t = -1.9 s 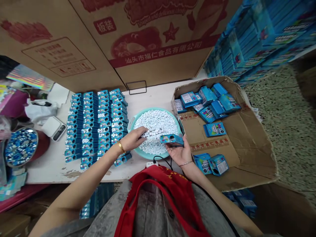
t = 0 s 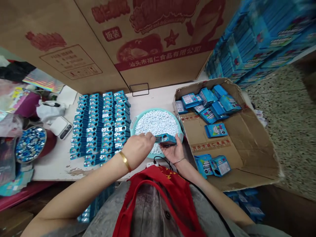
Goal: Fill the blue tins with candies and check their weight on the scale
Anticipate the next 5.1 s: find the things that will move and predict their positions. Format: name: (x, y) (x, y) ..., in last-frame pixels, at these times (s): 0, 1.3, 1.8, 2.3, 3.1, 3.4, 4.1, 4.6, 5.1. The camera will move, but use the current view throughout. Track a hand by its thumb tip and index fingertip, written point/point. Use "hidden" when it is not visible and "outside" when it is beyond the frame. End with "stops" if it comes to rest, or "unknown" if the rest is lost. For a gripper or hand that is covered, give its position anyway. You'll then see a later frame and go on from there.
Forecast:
metal scoop: (157, 138) (71, 173) (122, 155) (145, 122) (156, 134) (154, 134) (152, 137) (153, 129) (156, 134)
blue candy tin: (166, 139) (65, 182) (74, 166) stops
blue candy tin: (220, 165) (220, 165) (215, 159) (204, 157) (184, 152) (178, 146) (162, 137) (163, 139) (165, 142)
left hand: (144, 143)/(149, 144) (63, 182)/(66, 176) (117, 165)/(118, 157) (140, 128)/(144, 127) (153, 139)/(153, 134) (152, 139)/(151, 134) (148, 140)/(149, 138) (144, 133)/(146, 132) (154, 136)/(158, 134)
right hand: (174, 134)/(166, 136) (165, 167)/(161, 162) (219, 154)/(225, 148) unknown

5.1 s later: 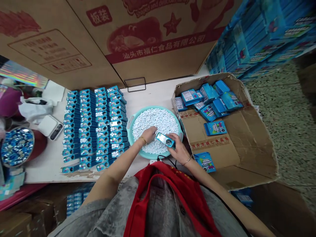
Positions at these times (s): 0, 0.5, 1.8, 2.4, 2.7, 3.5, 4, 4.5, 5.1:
metal scoop: (156, 133) (149, 133) (155, 135) (160, 134) (147, 128) (154, 136) (160, 133) (150, 134) (141, 154)
blue candy tin: (165, 140) (164, 137) (175, 132) (164, 136) (168, 133) (173, 130) (163, 135) (165, 139) (152, 165)
left hand: (154, 134)/(158, 132) (144, 136)/(147, 133) (151, 138)/(153, 134) (155, 139)/(158, 136) (140, 133)/(143, 132) (148, 140)/(149, 136) (154, 138)/(155, 138) (146, 139)/(148, 134) (156, 178)/(151, 157)
right hand: (169, 147)/(168, 135) (166, 142)/(165, 135) (173, 137)/(177, 131) (168, 142)/(163, 133) (172, 140)/(169, 131) (172, 136)/(175, 130) (167, 141)/(162, 132) (164, 144)/(166, 137) (150, 168)/(148, 159)

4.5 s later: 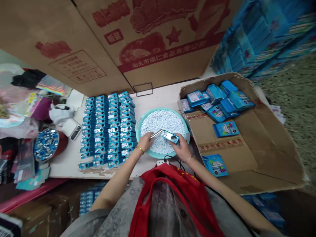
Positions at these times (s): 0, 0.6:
metal scoop: (157, 134) (147, 149)
blue candy tin: (170, 137) (160, 158)
left hand: (153, 138)/(155, 134) (161, 174)/(156, 153)
right hand: (170, 143)/(172, 136) (157, 165)/(154, 156)

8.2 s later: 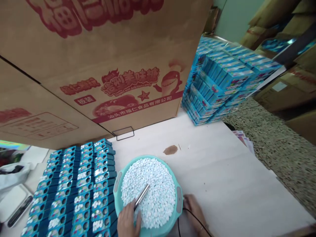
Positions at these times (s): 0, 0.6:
right hand: (184, 198)/(182, 200) (163, 176)/(164, 161)

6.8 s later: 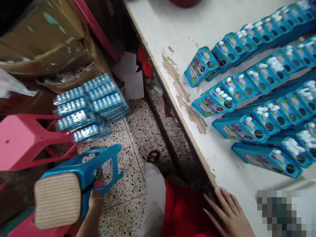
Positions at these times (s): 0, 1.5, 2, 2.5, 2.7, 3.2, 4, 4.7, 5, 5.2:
blue candy tin: (267, 160) (267, 160) (267, 160) (267, 160) (267, 160) (267, 160) (267, 160) (267, 160) (285, 150) (276, 145)
white digital scale: hidden (302, 194) (302, 194) (302, 194) (302, 194) (309, 197) (309, 202) stops

